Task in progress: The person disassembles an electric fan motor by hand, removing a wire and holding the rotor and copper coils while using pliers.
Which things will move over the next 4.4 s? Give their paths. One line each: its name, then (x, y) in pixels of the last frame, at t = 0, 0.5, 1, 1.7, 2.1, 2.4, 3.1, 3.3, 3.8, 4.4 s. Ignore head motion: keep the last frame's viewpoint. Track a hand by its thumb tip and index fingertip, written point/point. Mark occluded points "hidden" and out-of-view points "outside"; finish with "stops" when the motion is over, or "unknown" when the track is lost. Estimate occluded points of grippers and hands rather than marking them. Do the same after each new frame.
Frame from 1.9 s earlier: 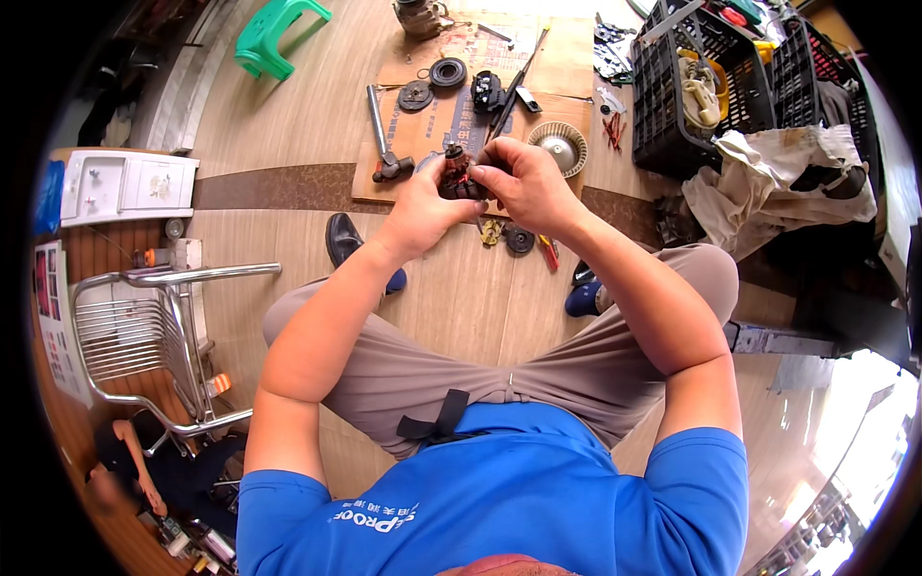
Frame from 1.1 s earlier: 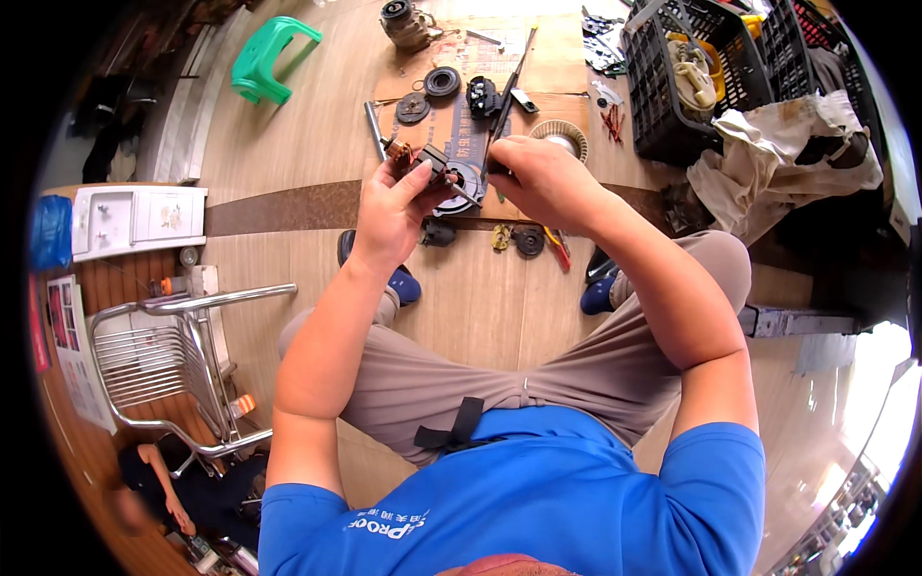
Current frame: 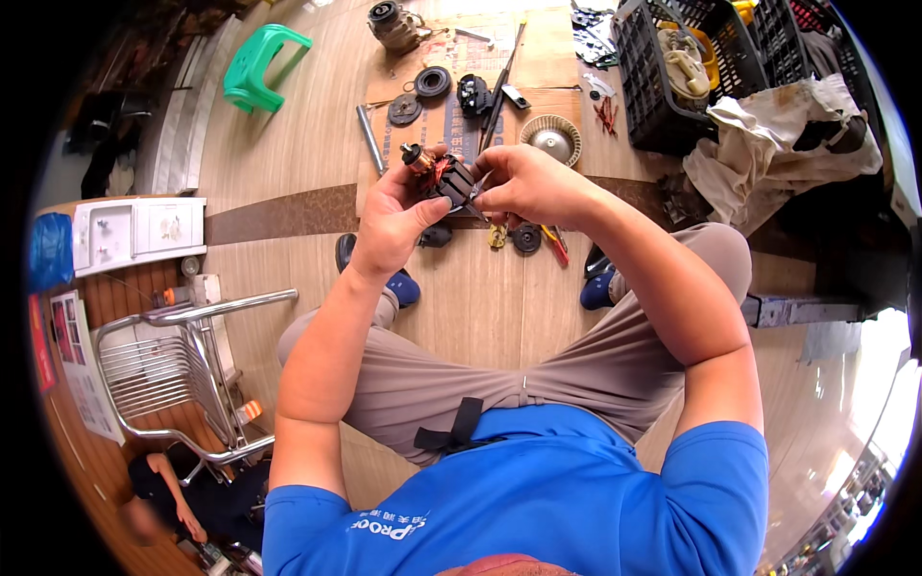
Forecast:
motor rotor with copper coils: (448, 179) (455, 192) (421, 172) (347, 142) (392, 151) (431, 168) (418, 168) (395, 150) (346, 140) (439, 176)
thin copper wire strand: (475, 190) (489, 154) (490, 164) (492, 164) (490, 165) (488, 166) (483, 169) (497, 207) (505, 165) (466, 187)
left hand: (448, 200)/(445, 150) (463, 219)/(462, 170) (434, 192)/(423, 158) (317, 149)/(345, 129) (371, 158)/(377, 131) (413, 180)/(421, 138) (437, 186)/(424, 154) (394, 160)/(390, 139) (316, 150)/(342, 125) (430, 193)/(435, 146)
right hand: (482, 200)/(477, 197) (505, 148)/(498, 149) (521, 169)/(499, 167) (534, 167)/(540, 165) (551, 208)/(523, 153) (487, 181)/(476, 157) (512, 162)/(504, 154) (527, 203)/(528, 198) (536, 175)/(539, 169) (464, 199)/(449, 192)

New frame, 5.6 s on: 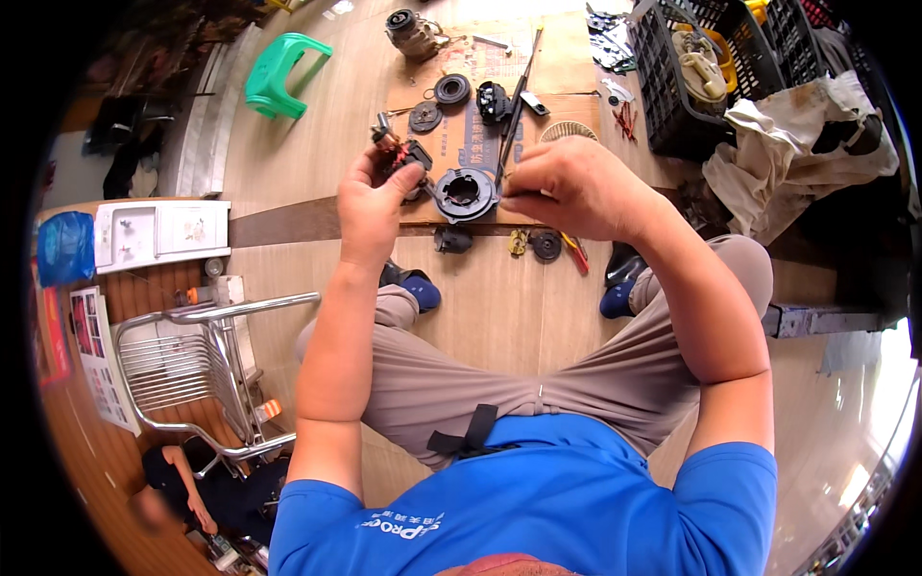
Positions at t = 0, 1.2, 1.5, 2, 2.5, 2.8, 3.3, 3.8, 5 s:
motor rotor with copper coils: (408, 160) (457, 193) (460, 190) (396, 159) (443, 173) (457, 185) (427, 165) (331, 143) (445, 189)
thin copper wire strand: (497, 196) (478, 175) (486, 147) (508, 200) (470, 190) (479, 178) (492, 180) (507, 155) (480, 158)
left hand: (413, 164)/(403, 144) (443, 208)/(455, 161) (451, 204)/(457, 161) (376, 158)/(388, 145) (419, 175)/(429, 149) (434, 190)/(452, 154) (416, 165)/(419, 153) (306, 152)/(321, 133) (445, 202)/(449, 169)
right hand: (521, 201)/(524, 193) (486, 187)/(481, 185) (498, 152)/(493, 146) (533, 201)/(531, 196) (483, 207)/(465, 183) (480, 185)/(471, 184) (520, 186)/(512, 176) (534, 167)/(533, 161) (493, 160)/(488, 164)

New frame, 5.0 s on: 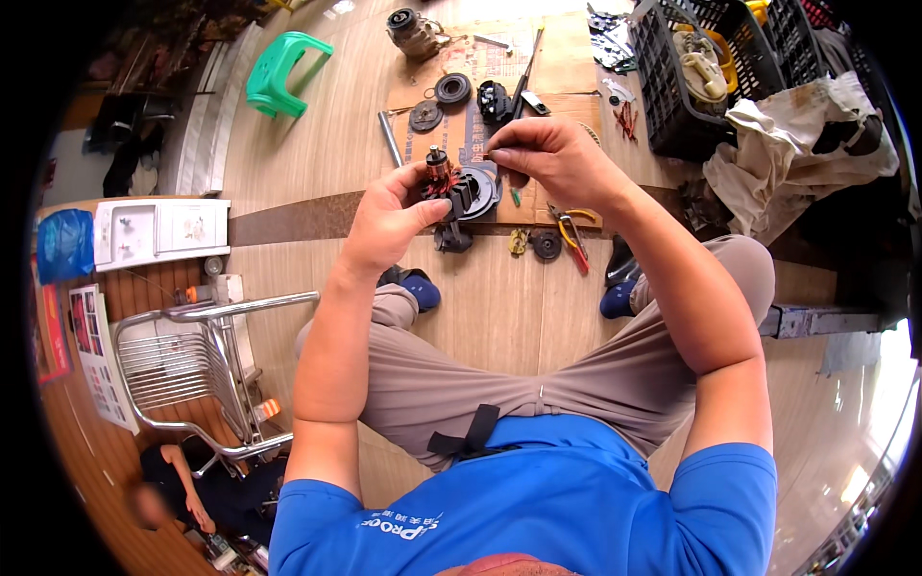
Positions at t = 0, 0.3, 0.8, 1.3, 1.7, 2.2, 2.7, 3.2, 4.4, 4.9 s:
motor rotor with copper coils: (445, 187) (400, 162) (373, 158) (443, 185) (449, 194) (405, 164) (385, 160) (442, 194) (370, 158) (439, 190)
thin copper wire strand: (481, 156) (488, 222) (480, 228) (467, 192) (468, 160) (486, 200) (474, 188) (465, 177) (489, 184) (464, 197)
left hand: (446, 200)/(450, 167) (384, 161)/(390, 148) (346, 162)/(355, 141) (426, 197)/(438, 155) (426, 201)/(450, 162) (389, 163)/(391, 149) (354, 168)/(370, 140) (420, 214)/(436, 159) (342, 163)/(360, 144) (415, 199)/(430, 154)
right hand: (494, 158)/(489, 162) (518, 224)/(514, 219) (531, 233)/(515, 196) (463, 202)/(449, 206) (487, 164)/(477, 158) (508, 205)/(510, 198) (514, 218)/(503, 188) (465, 200)/(456, 207) (512, 201)/(524, 193) (461, 208)/(448, 214)

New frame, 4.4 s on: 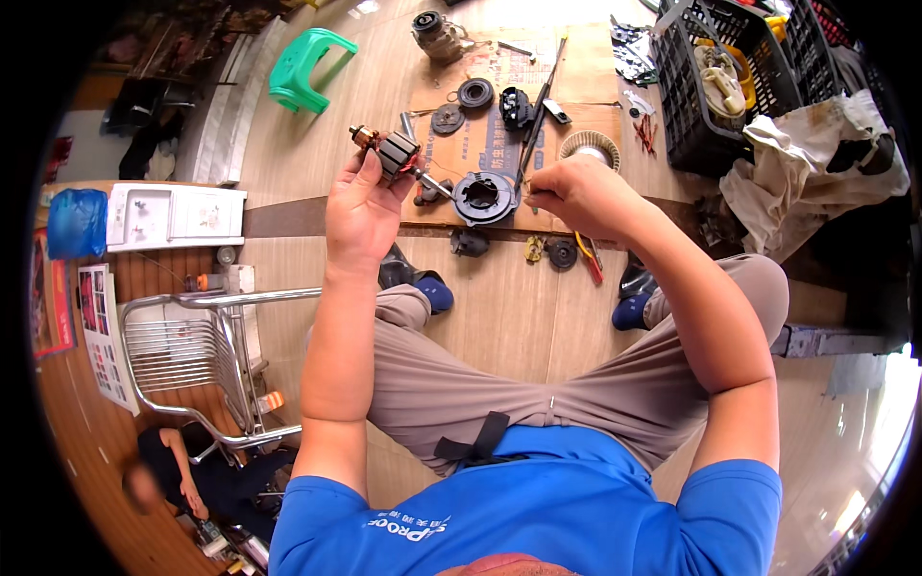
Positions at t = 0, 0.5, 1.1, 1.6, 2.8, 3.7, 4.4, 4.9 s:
motor rotor with copper coils: (395, 154) (463, 190) (466, 197) (385, 158) (458, 188) (401, 163) (300, 156) (411, 174)
thin copper wire strand: (511, 187) (490, 198) (509, 151) (515, 190) (517, 279) (498, 185) (464, 181) (440, 179)
left hand: (367, 157)/(386, 139) (440, 196)/(456, 153) (453, 200)/(461, 163) (352, 157)/(376, 141) (422, 190)/(451, 147) (391, 160)/(389, 144) (268, 166)/(282, 142) (378, 185)/(400, 135)
right hand: (533, 206)/(546, 199) (483, 210)/(469, 215) (523, 154)/(522, 148) (537, 212)/(545, 204) (486, 207)/(477, 214) (530, 194)/(527, 185) (554, 209)/(544, 168) (441, 188)/(428, 186)

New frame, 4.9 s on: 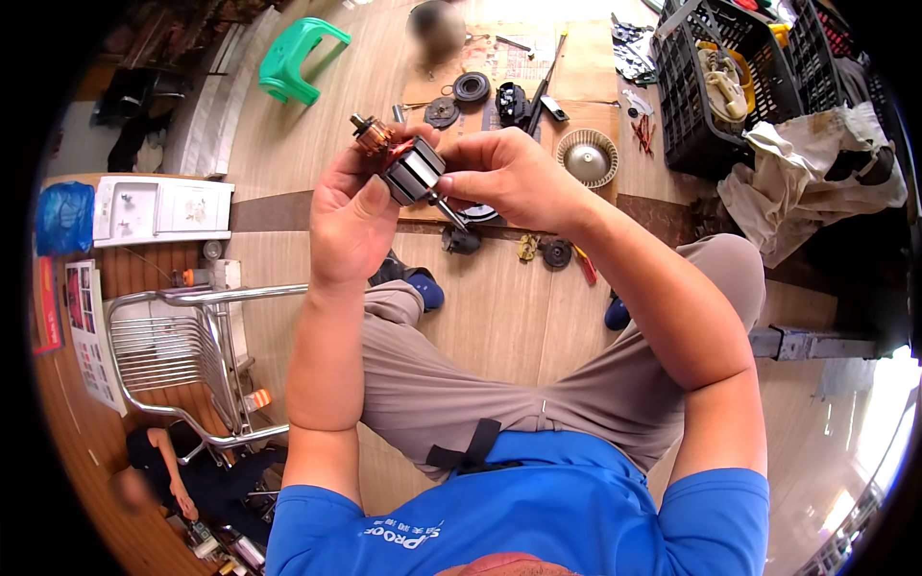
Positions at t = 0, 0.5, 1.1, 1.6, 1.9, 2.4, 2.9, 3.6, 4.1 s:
motor rotor with copper coils: (411, 170) (433, 182) (430, 187) (406, 173) (381, 182) (378, 174) (391, 180) (375, 186) (385, 174)
pliers with yellow and red handles: (585, 264) (585, 264) (585, 264) (585, 264) (585, 264) (585, 264) (585, 264) (517, 225) (344, 224)
thin copper wire strand: (442, 176) (464, 141) (460, 136) (516, 123) (574, 105) (492, 226) (530, 176) (587, 104) (587, 104)
left hand: (376, 181)/(400, 127) (401, 199)/(423, 139) (418, 184)/(424, 152) (417, 175)/(411, 153) (377, 171)/(381, 150) (355, 158)/(373, 149) (363, 160)/(390, 149) (337, 169)/(380, 152) (347, 158)/(389, 143)
right hand: (440, 185)/(426, 182) (479, 144)/(475, 141) (507, 141)/(505, 133) (554, 129)/(551, 119) (614, 122)/(613, 107) (519, 255)/(522, 249) (579, 259)/(590, 213) (578, 239)/(586, 225) (480, 192)/(477, 164)

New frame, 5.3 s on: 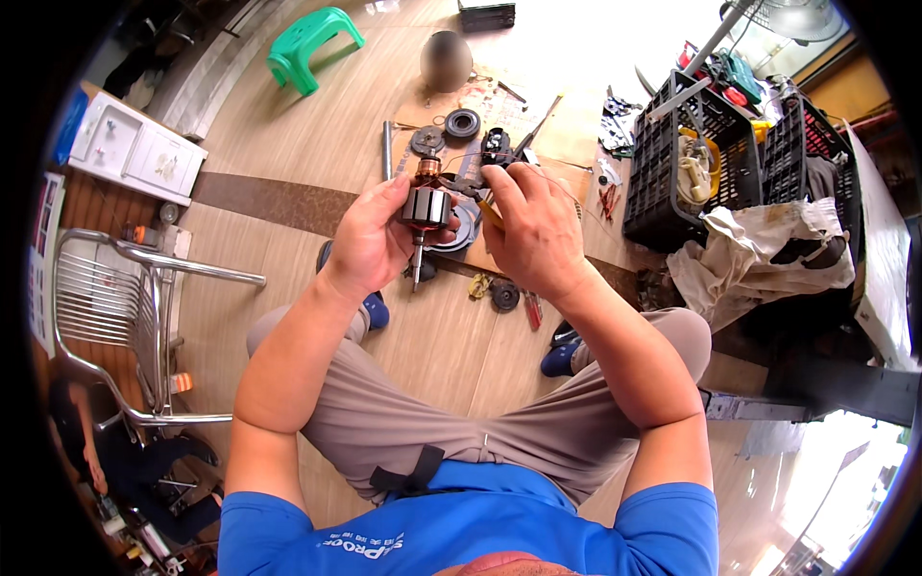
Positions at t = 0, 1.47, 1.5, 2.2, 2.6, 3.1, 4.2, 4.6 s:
motor rotor with copper coils: (425, 207) (435, 213) (435, 212) (416, 204) (411, 216) (406, 270) (458, 289) (473, 311)
pliers with yellow and red handles: (483, 203) (476, 215) (475, 215) (527, 279) (528, 291) stops
thin copper wire strand: (576, 164) (576, 164) (576, 164) (576, 164) (576, 164) (576, 164) (548, 224) (547, 201)
left hand: (396, 173)/(442, 183) (412, 183)/(445, 198) (414, 183)/(446, 199) (414, 179)/(420, 196) (415, 191)/(415, 202) (429, 274)/(410, 267) (470, 261)/(453, 257) (546, 111)/(559, 104)
right hand: (496, 214)/(493, 170) (485, 219)/(487, 200) (484, 221)/(486, 202) (525, 290)/(539, 284) (523, 298)/(525, 291) (535, 253)/(538, 250) (557, 240)/(554, 241) (552, 235)/(552, 227)

